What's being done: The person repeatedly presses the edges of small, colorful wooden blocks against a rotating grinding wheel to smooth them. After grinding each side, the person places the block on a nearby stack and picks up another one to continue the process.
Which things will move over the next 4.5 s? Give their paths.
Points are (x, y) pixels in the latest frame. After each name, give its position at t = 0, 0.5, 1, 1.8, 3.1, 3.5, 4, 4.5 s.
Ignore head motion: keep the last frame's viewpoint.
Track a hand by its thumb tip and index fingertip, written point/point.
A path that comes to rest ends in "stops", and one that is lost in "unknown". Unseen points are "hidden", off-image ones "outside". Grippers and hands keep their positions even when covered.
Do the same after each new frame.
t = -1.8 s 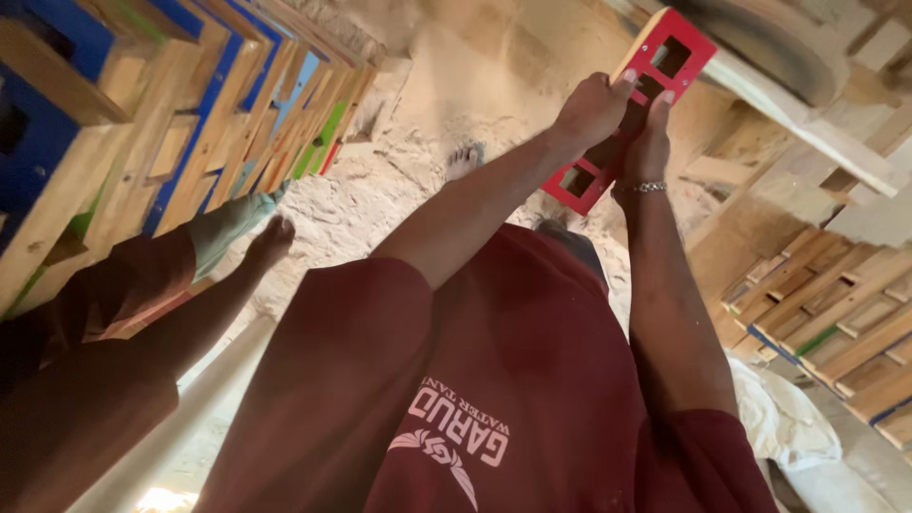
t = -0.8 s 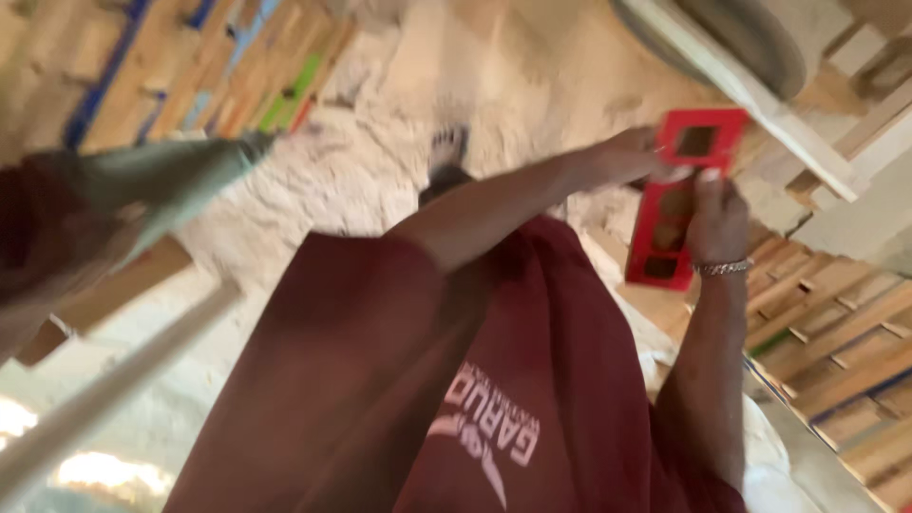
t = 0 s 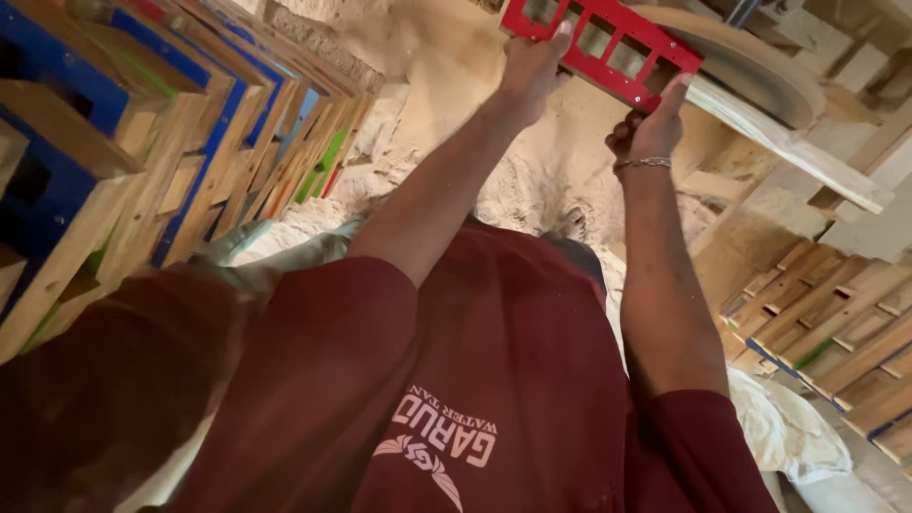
red-faced wooden block with cutouts: (601, 40) (702, 81) (741, 94) (611, 79) (676, 189) (666, 72) (632, 112) (617, 138)
left hand: (565, 24)/(567, 25) (683, 105)/(660, 92) (701, 83)/(647, 92) (611, 37)/(606, 65) (666, 146)/(671, 123) (639, 50)/(640, 61) (628, 68)/(616, 100) (624, 85)/(608, 106)
right hand: (689, 72)/(648, 108) (796, 147)/(746, 169) (856, 133)/(798, 132) (659, 52)/(611, 52) (710, 143)/(703, 145) (749, 134)/(699, 130) (664, 195)/(619, 185) (645, 213)/(598, 206)

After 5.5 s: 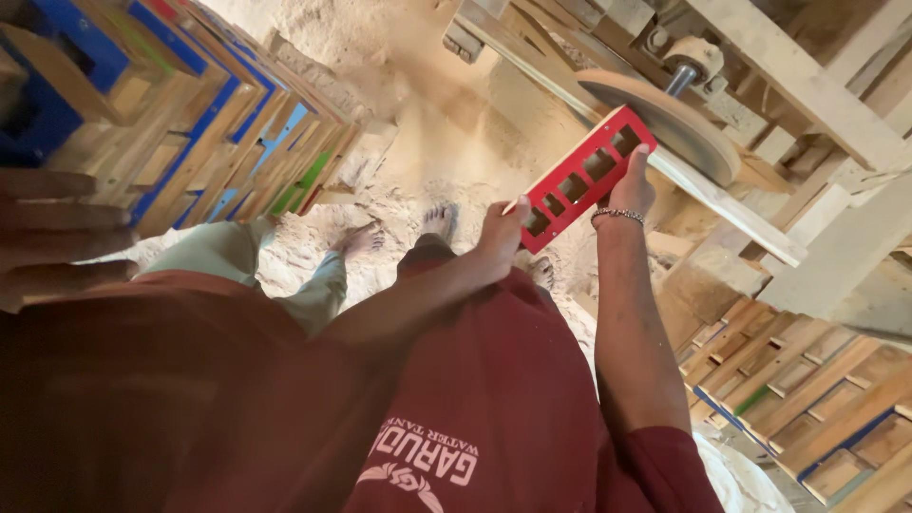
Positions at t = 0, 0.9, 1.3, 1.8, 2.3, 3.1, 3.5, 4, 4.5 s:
red-faced wooden block with cutouts: (581, 178) (585, 250) (641, 192) (611, 205) (596, 184) (577, 189) (558, 170) (647, 276) outside
left hand: (523, 199)/(520, 204) (546, 216)/(543, 182) (610, 158)/(597, 168) (605, 158)/(596, 168) (601, 155)/(597, 161) (515, 208)/(517, 223) (502, 158)/(491, 179) (544, 291)/(566, 252) outside
right hand: (644, 143)/(618, 150) (638, 282)/(615, 271) (694, 218)/(676, 222) (653, 242)/(626, 242) (607, 249)/(586, 245) (636, 155)/(608, 169) (625, 169)/(595, 171) (732, 322)/(701, 282) outside

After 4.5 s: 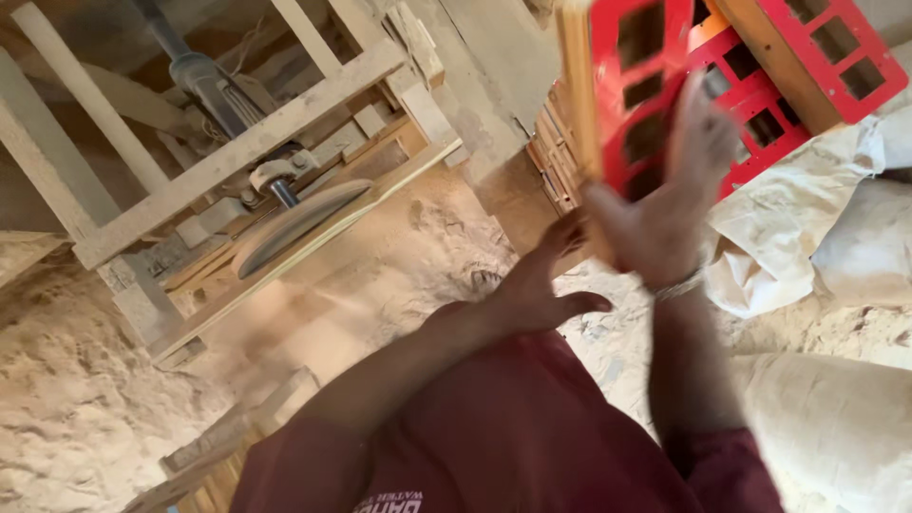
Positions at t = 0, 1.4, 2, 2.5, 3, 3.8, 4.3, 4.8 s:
red-faced wooden block with cutouts: (634, 100) (748, 4) hidden hidden hidden hidden hidden hidden
green-faced wooden block with cutouts: hidden hidden hidden outside outside (352, 325) (284, 275) (362, 204)
left hand: (589, 305)/(568, 228) (395, 341)/(388, 334) (355, 343)/(330, 322) outside unknown
right hand: (588, 191)/(686, 96) (724, 68)/(723, 55) (440, 158)/(441, 115) (405, 343)/(389, 321) (366, 359)/(348, 338) (393, 299)/(387, 291) (331, 236)/(338, 265) (409, 160)/(413, 194)

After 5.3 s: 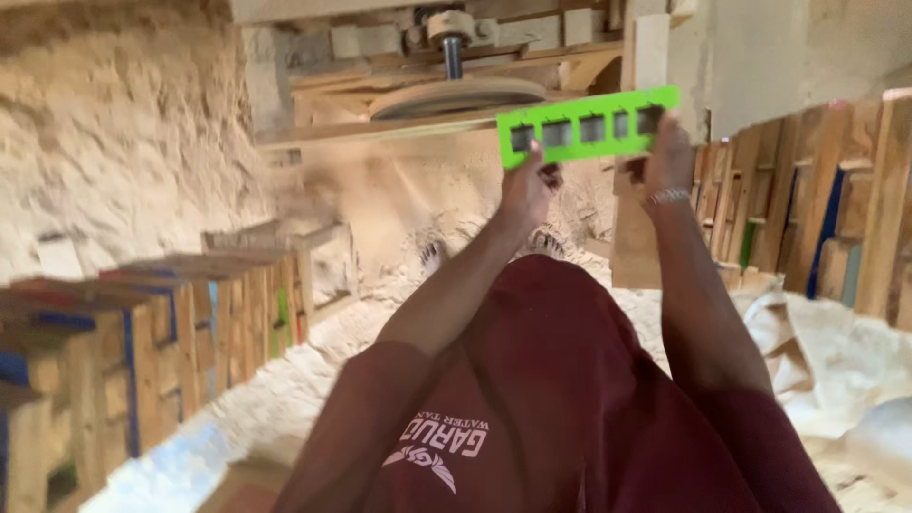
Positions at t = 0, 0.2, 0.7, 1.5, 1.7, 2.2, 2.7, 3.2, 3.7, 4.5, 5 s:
green-faced wooden block with cutouts: (589, 127) (559, 203) (437, 227) (516, 213) (537, 206) (437, 201) (393, 166) (532, 150) (571, 201) (450, 217) (538, 208)
left hand: (536, 161)/(545, 164) (508, 228)/(489, 215) (420, 198)/(433, 201) (501, 180)/(507, 194) (524, 182)/(529, 191) (396, 213)/(397, 206) (360, 177)/(366, 170) (492, 161)/(489, 156) (527, 230)/(501, 213) (433, 181)/(448, 195) (520, 170)/(525, 185)
right hand: (669, 125)/(641, 144) (606, 188)/(616, 177) (439, 183)/(439, 197) (517, 167)/(509, 185) (533, 174)/(532, 193) (497, 194)/(497, 201) (458, 152)/(452, 184) (605, 131)/(583, 163) (584, 192)/(609, 182) (453, 174)/(458, 203) (547, 165)/(538, 186)

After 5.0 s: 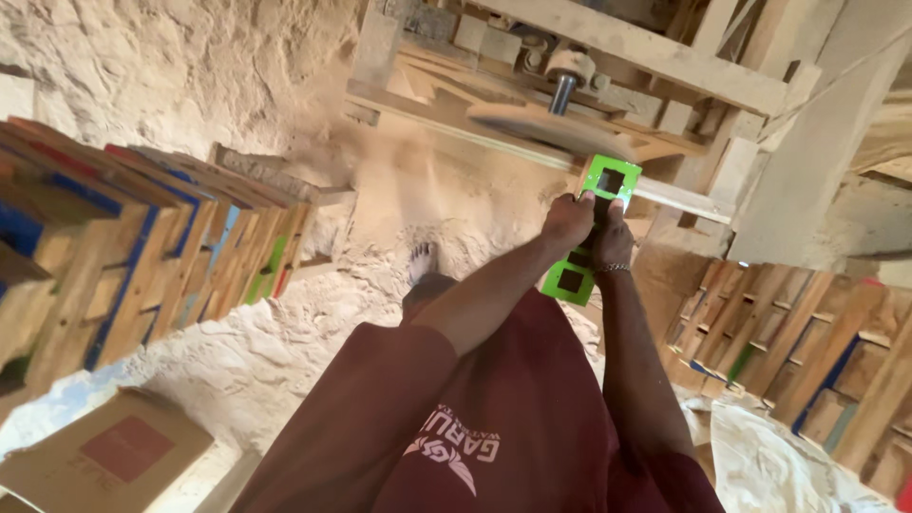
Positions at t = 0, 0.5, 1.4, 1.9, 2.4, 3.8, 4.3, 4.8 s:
green-faced wooden block with cutouts: (590, 229) (544, 220) (552, 195) (511, 244) (502, 216) (518, 259) (555, 210) (522, 207)
left hand: (591, 189)/(583, 203) (518, 207)/(527, 203) (521, 165)/(529, 175) (509, 201)/(511, 172) (464, 233)/(464, 228) (459, 236)/(464, 213) (514, 190)/(523, 192) (514, 165)/(521, 173)
right hand: (624, 195)/(596, 209) (595, 231)/(603, 216) (607, 212)/(579, 226) (547, 240)/(568, 217) (549, 184)/(538, 182) (566, 284)/(581, 254) (606, 224)/(597, 225) (567, 232)/(540, 233)

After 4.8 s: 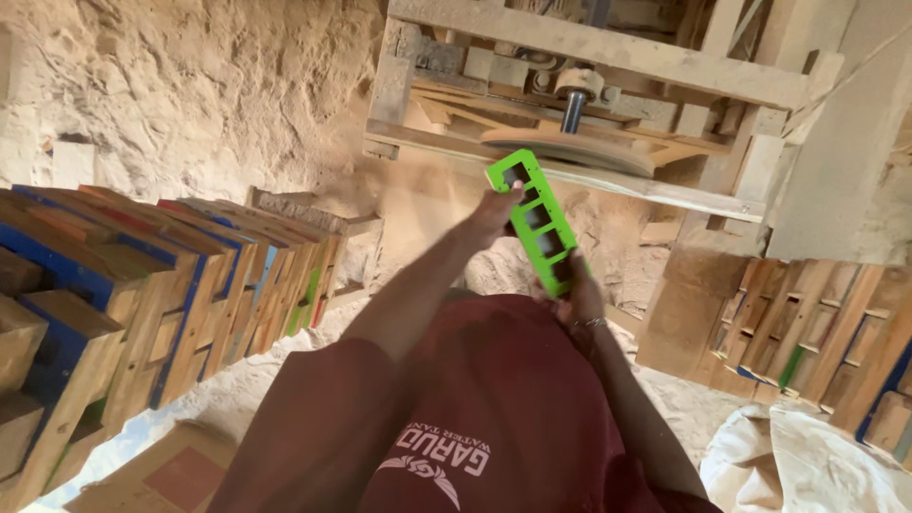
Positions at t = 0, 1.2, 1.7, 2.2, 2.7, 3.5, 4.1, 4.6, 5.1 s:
green-faced wooden block with cutouts: (536, 224) (513, 235) (509, 216) (509, 197) (768, 366) outside hidden hidden hidden
left hand: (524, 183)/(533, 190) (487, 249)/(480, 230) (475, 243)/(478, 241) (456, 213)/(454, 201) (634, 373)/(666, 328) (718, 379)/(717, 358) (546, 310)/(541, 293) unknown
right hand: (583, 245)/(556, 248) (555, 207)/(546, 202) (544, 170)/(532, 187) (567, 200)/(543, 196) (830, 424)/(843, 375) outside (648, 345)/(664, 318) (582, 317)/(589, 297) (561, 351)/(568, 328)

